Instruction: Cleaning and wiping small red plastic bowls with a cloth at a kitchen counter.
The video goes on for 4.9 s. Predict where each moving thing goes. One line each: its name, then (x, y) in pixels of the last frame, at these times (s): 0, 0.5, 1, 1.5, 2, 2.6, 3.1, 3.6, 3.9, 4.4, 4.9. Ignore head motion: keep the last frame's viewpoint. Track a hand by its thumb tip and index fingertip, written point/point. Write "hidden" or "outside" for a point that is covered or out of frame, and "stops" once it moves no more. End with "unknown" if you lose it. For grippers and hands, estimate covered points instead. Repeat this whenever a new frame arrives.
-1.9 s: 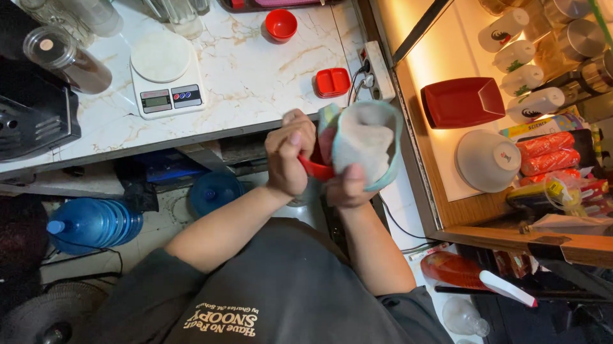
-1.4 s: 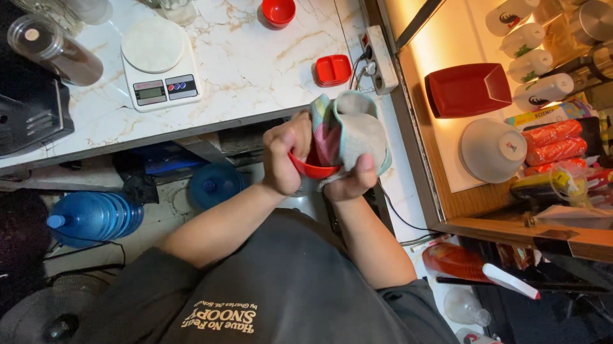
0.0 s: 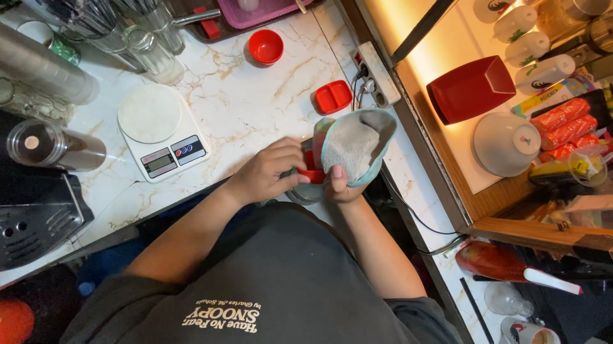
patterned teal and grey cloth: (354, 145) (339, 166) (349, 181) (356, 188) (399, 165) (408, 216) (384, 189) (269, 149) (225, 204) (244, 250) (210, 280)
small round red bowl: (310, 169) (296, 109) (287, 109) stops
small round red bowl: (264, 47) (264, 47) (264, 47) (272, 39) (352, 182) (363, 229) (301, 220) (231, 210) (182, 282) (227, 320) (188, 339)
left hand: (307, 180)/(299, 170) (299, 129)/(293, 126) (292, 100)/(286, 85) (270, 55)/(267, 55) (345, 163)/(339, 167) (350, 203)/(340, 214) (349, 200)/(332, 198) (191, 200)/(209, 209) (125, 307)/(178, 278) (201, 335)/(222, 310) outside/(213, 326)
right hand: (335, 166)/(361, 127) (392, 155)/(361, 136) (403, 173)/(369, 148) (406, 179)/(371, 160) (403, 191)/(388, 168) (366, 259)/(385, 187) (342, 227)/(354, 160) (295, 186)/(264, 126) (274, 210)/(200, 200) (270, 255)/(212, 233) (234, 340)/(191, 287)

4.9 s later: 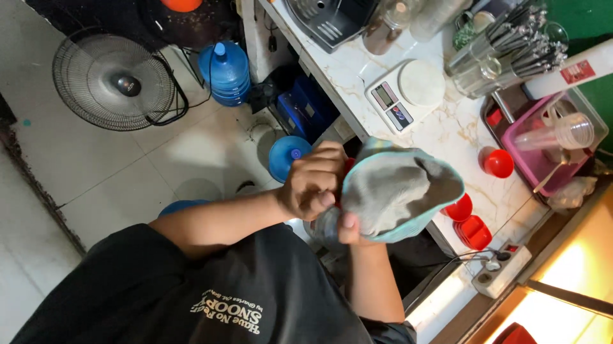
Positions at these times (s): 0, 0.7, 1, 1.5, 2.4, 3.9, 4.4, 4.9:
patterned teal and grey cloth: (393, 191) (293, 79) (271, 9) outside (280, 4) (412, 101) (402, 37) outside
small round red bowl: (344, 180) (211, 78) (203, 14) outside (210, 21) (375, 71) outside outside
left hand: (333, 196)/(330, 195) (171, 36)/(219, 86) outside/(209, 24) outside outside/(197, 31) (358, 66)/(347, 81) (337, 12)/(337, 30) outside
right hand: (341, 221)/(356, 169) (259, 108)/(276, 48) (271, 42)/outside (263, 40)/outside (268, 24)/outside (414, 113)/(408, 73) (406, 54)/(374, 26) outside

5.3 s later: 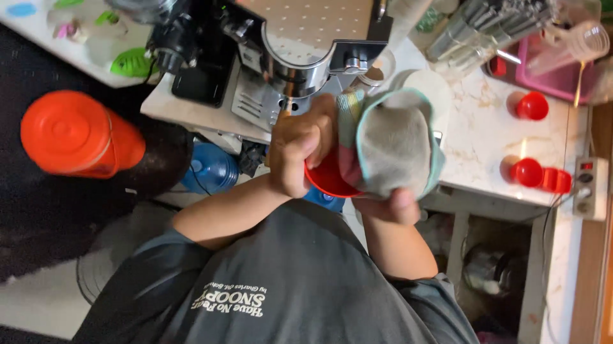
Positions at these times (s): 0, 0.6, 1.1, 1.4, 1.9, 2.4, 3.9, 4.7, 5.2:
patterned teal and grey cloth: (391, 143) (393, 173) (489, 221) (526, 255) (526, 284) (530, 284) (502, 253) (471, 324) (462, 269)
small round red bowl: (330, 177) (324, 181) (415, 204) (467, 226) (502, 173) (496, 172) stops
small round red bowl: (532, 106) (532, 106) (532, 106) (532, 106) (532, 106) (532, 106) (520, 257) (494, 323) (517, 343)
left hand: (303, 135)/(306, 165) (317, 144)/(314, 167) (438, 199)/(427, 191) (476, 257)/(496, 226) (503, 193)/(520, 154) (511, 146)/(528, 123) (500, 246)/(460, 236) (438, 280)/(410, 279) (445, 253)/(427, 252)
right hand: (407, 192)/(365, 101) (373, 221)/(380, 153) (488, 254)/(489, 192) (526, 269)/(523, 229) (569, 302)/(549, 273) (569, 305)/(547, 277) (494, 314)/(469, 251) outside/(469, 294) (418, 253)/(465, 252)

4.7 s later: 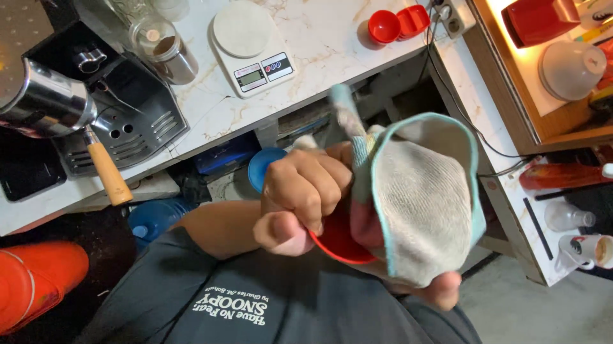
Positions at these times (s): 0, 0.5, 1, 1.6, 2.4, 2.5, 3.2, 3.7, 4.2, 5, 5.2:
patterned teal and grey cloth: (417, 196) (379, 156) (452, 176) outside outside outside (604, 213) (548, 237) (513, 237) (529, 257) (502, 239)
small round red bowl: (343, 237) (399, 207) (433, 188) (549, 174) outside outside (578, 175) (505, 193) (430, 211) (469, 198) (440, 196)
left hand: (288, 228)/(304, 225) (342, 161)/(343, 166) (441, 146)/(412, 171) (598, 97)/(544, 144) outside outside outside/(585, 156) (548, 183)/(494, 182) (476, 155)/(431, 181) (485, 193)/(443, 194) (450, 185)/(415, 195)
right hand: (429, 269)/(401, 171) (335, 174)/(371, 139) (484, 209)/(455, 158) outside outside outside (563, 205)/(571, 182) (549, 236)/(549, 200) (524, 266)/(504, 196) (527, 275)/(501, 191) (521, 273)/(500, 192)

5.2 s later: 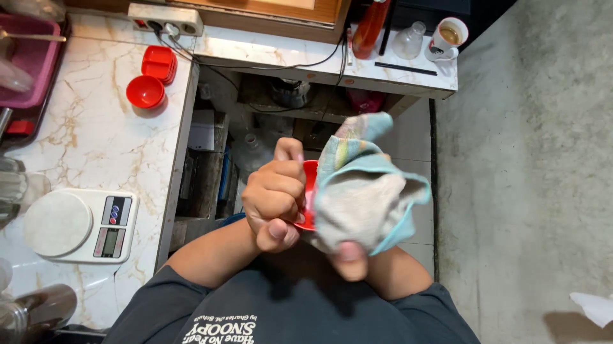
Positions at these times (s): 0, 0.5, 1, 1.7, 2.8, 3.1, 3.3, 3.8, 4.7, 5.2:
patterned teal and grey cloth: (366, 191) (369, 202) (331, 191) (331, 146) (301, 9) (310, 43) (316, 41) (309, 31) (214, 136) (135, 184)
small round red bowl: (308, 194) (307, 173) (294, 230) (292, 193) (213, 68) (134, 64) (142, 68) stops
white digital kitchen scale: (79, 225) (79, 225) (79, 225) (79, 225) (79, 225) (79, 225) (79, 225) (102, 201) (105, 217) (98, 244)
left hand: (289, 221)/(292, 219) (288, 242)/(287, 216) (207, 216)/(253, 227) (254, 189)/(278, 194) (219, 79)/(206, 82) (156, 72)/(148, 69) (164, 74)/(156, 72) (131, 144)/(89, 168) (178, 226)/(83, 257) (164, 228)/(67, 266)
right hand: (393, 218)/(335, 144) (366, 225)/(306, 167) (344, 230)/(308, 164) (340, 179)/(307, 121) outside (328, 8)/(308, 22) (332, 3)/(313, 20) outside/(302, 13) (228, 160)/(210, 142) (165, 215)/(146, 207)

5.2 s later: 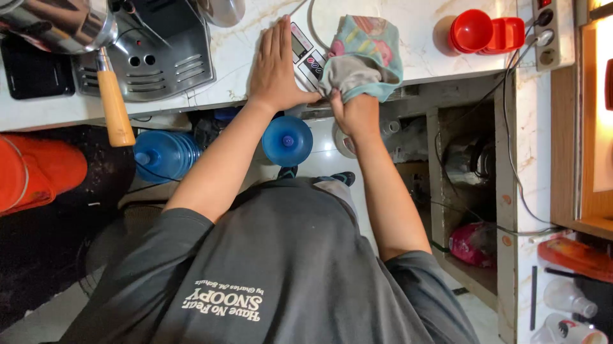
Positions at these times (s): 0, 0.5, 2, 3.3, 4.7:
patterned teal and grey cloth: (364, 59) (397, 46) (323, 7) (410, 89) (491, 172)
white digital kitchen scale: (321, 43) (335, 38) (316, 58) (334, 44) (452, 11)
left hand: (318, 93)/(283, 16) (315, 87)/(281, 17) (331, 88)/(283, 19) (331, 93)/(305, 17) (455, 31)/outside
right hand: (335, 92)/(340, 73) (390, 48)/(377, 62) (305, 20)/outside (424, 112)/(418, 102) (508, 184)/(503, 169)

